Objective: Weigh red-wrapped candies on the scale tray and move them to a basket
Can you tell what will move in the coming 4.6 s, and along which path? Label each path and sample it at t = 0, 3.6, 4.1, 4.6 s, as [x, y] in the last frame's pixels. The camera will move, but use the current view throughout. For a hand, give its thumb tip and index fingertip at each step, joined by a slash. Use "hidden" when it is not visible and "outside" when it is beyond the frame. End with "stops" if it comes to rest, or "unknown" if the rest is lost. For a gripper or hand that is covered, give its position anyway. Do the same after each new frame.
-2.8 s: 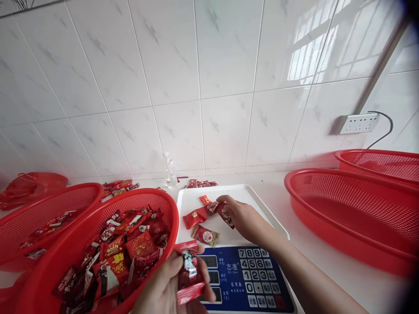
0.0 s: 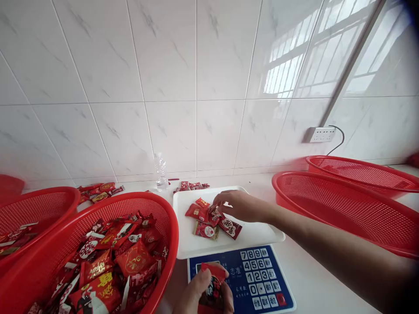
dark red candy packet with white print: [212, 284] hidden [217, 230] [221, 218]
right hand: [220, 209]/[213, 211] [289, 192]/[280, 184] [219, 218]/[209, 218] [221, 218]/[212, 204]

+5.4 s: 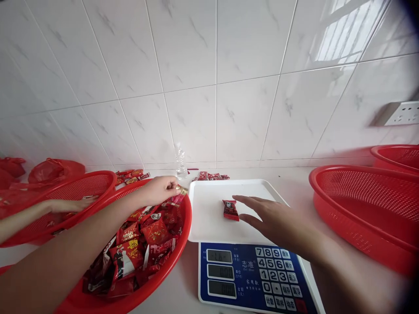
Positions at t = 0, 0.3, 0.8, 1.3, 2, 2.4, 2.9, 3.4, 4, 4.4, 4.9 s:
dark red candy packet with white print: [230, 210] [230, 210] [230, 210] [230, 210] [230, 210] [230, 210] [230, 210] [235, 212] [239, 214] stops
red candy packet with gold edges: [182, 189] [206, 201] [222, 229] stops
red candy packet with white label: hidden hidden hidden [177, 180] [212, 208] [212, 208] [212, 208] [212, 208] [219, 213] stops
large red snack packet: hidden hidden hidden hidden hidden hidden [181, 181] [219, 195] [219, 203] [217, 200] [217, 200]
left hand: [180, 196]/[173, 197] [196, 186]/[193, 187] [173, 222]/[174, 211] [186, 185]/[181, 182] [186, 180]/[184, 179] [173, 224]/[177, 215] [177, 174]/[180, 170] [226, 203]/[224, 201] [224, 222]/[229, 205] [168, 205]/[171, 203] [165, 211]/[167, 209]
right hand: [242, 212]/[233, 196] [240, 217]/[229, 201] [241, 221]/[227, 203] [241, 220]/[228, 203] [236, 227]/[218, 220] [235, 227]/[218, 209] [236, 226]/[220, 210] [239, 226]/[223, 215] [238, 219]/[222, 206] [240, 218]/[226, 205] [239, 222]/[225, 207]

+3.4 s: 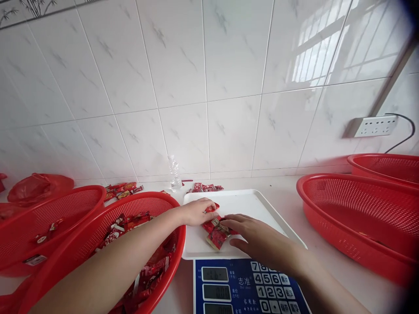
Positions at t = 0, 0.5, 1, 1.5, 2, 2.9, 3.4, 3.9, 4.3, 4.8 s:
dark red candy packet with white print: [228, 226] [232, 228] [232, 228] [232, 228] [232, 228] [232, 228] [231, 224] [231, 220] [230, 217] [233, 209]
red candy packet with gold edges: [217, 238] [217, 238] [217, 238] [217, 238] [217, 238] [217, 238] [217, 238] [222, 227] [218, 236] [216, 239]
red candy packet with white label: [211, 225] [213, 227] [211, 228] [211, 228] [211, 228] [211, 228] hidden hidden hidden [219, 219]
large red snack packet: [212, 208] [211, 217] [210, 214] [210, 214] [210, 214] [210, 214] [217, 212] [215, 213] [215, 210] [212, 210]
small red candy with pale label: hidden hidden hidden hidden hidden [215, 223] [215, 223] [222, 217] [220, 211] [225, 216]
left hand: [220, 216]/[219, 214] [218, 236]/[223, 218] [162, 220]/[165, 218] [158, 228]/[161, 225] [156, 222]/[158, 223] [216, 211]/[215, 213] [223, 234]/[221, 213] [223, 239]/[214, 200] [220, 215]/[212, 197] [223, 249]/[220, 207]
right hand: [233, 240]/[218, 229] [232, 233]/[216, 220] [233, 231]/[219, 218] [232, 235]/[219, 220] [235, 234]/[220, 219] [236, 236]/[221, 223] [236, 234]/[215, 232] [232, 224]/[217, 213] [234, 222]/[221, 209] [236, 227]/[222, 213]

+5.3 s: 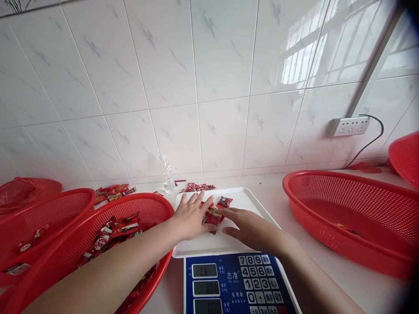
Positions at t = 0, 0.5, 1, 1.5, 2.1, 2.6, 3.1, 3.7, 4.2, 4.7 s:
red candy packet with gold edges: [212, 218] [221, 212] [222, 218] [222, 218] [218, 215] hidden hidden [206, 214] stops
red candy packet with white label: [209, 219] [209, 221] [209, 223] [209, 218] [206, 212] [213, 204] [220, 209] [201, 201] hidden hidden
large red snack packet: [193, 210] [187, 211] [194, 229] [194, 229] [194, 229] [194, 229] [194, 229] [190, 228] [75, 179] hidden
left hand: [221, 227]/[214, 197] [230, 214]/[218, 199] [238, 207]/[228, 209] [211, 228]/[207, 202] [216, 225]/[206, 203] [229, 219]/[219, 207] [223, 224]/[219, 212] [200, 212]/[206, 199] [79, 181]/[83, 168] [164, 198]/[165, 194]
right hand: [225, 228]/[212, 210] [233, 217]/[225, 205] [239, 214]/[228, 204] [237, 216]/[228, 202] [224, 227]/[212, 215] [227, 218]/[210, 208] [231, 217]/[220, 209] [227, 210]/[219, 202] [223, 211]/[217, 203] [222, 213]/[217, 203]

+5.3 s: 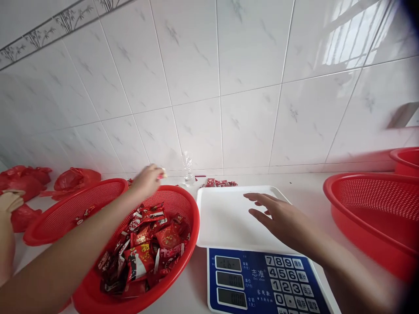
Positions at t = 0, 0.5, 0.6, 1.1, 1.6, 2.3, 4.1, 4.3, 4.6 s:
small orange-red candy: hidden hidden hidden hidden hidden [187, 178] [233, 193] stops
red candy packet with white emblem: hidden hidden hidden hidden hidden [188, 200] [234, 210] stops
right hand: [251, 208]/[244, 197] [247, 214]/[240, 201] [248, 214]/[241, 201] [248, 214]/[239, 201] [248, 216]/[240, 202] [250, 215]/[241, 202] [240, 236]/[226, 224] stops

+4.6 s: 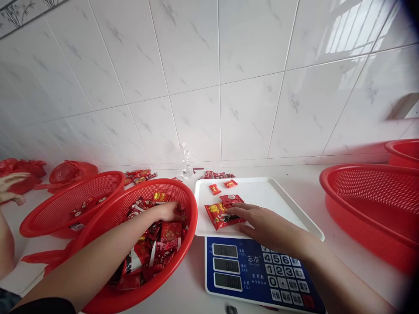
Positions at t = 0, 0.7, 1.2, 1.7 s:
small red and gold candy: hidden [167, 181] [217, 197] hidden
left hand: [184, 221]/[182, 210] [177, 185]/[172, 188] [225, 186]/[220, 180] [242, 195]/[241, 198]
right hand: [238, 225]/[224, 212] [241, 223]/[226, 210] [245, 218]/[233, 200] [252, 215]/[236, 197]

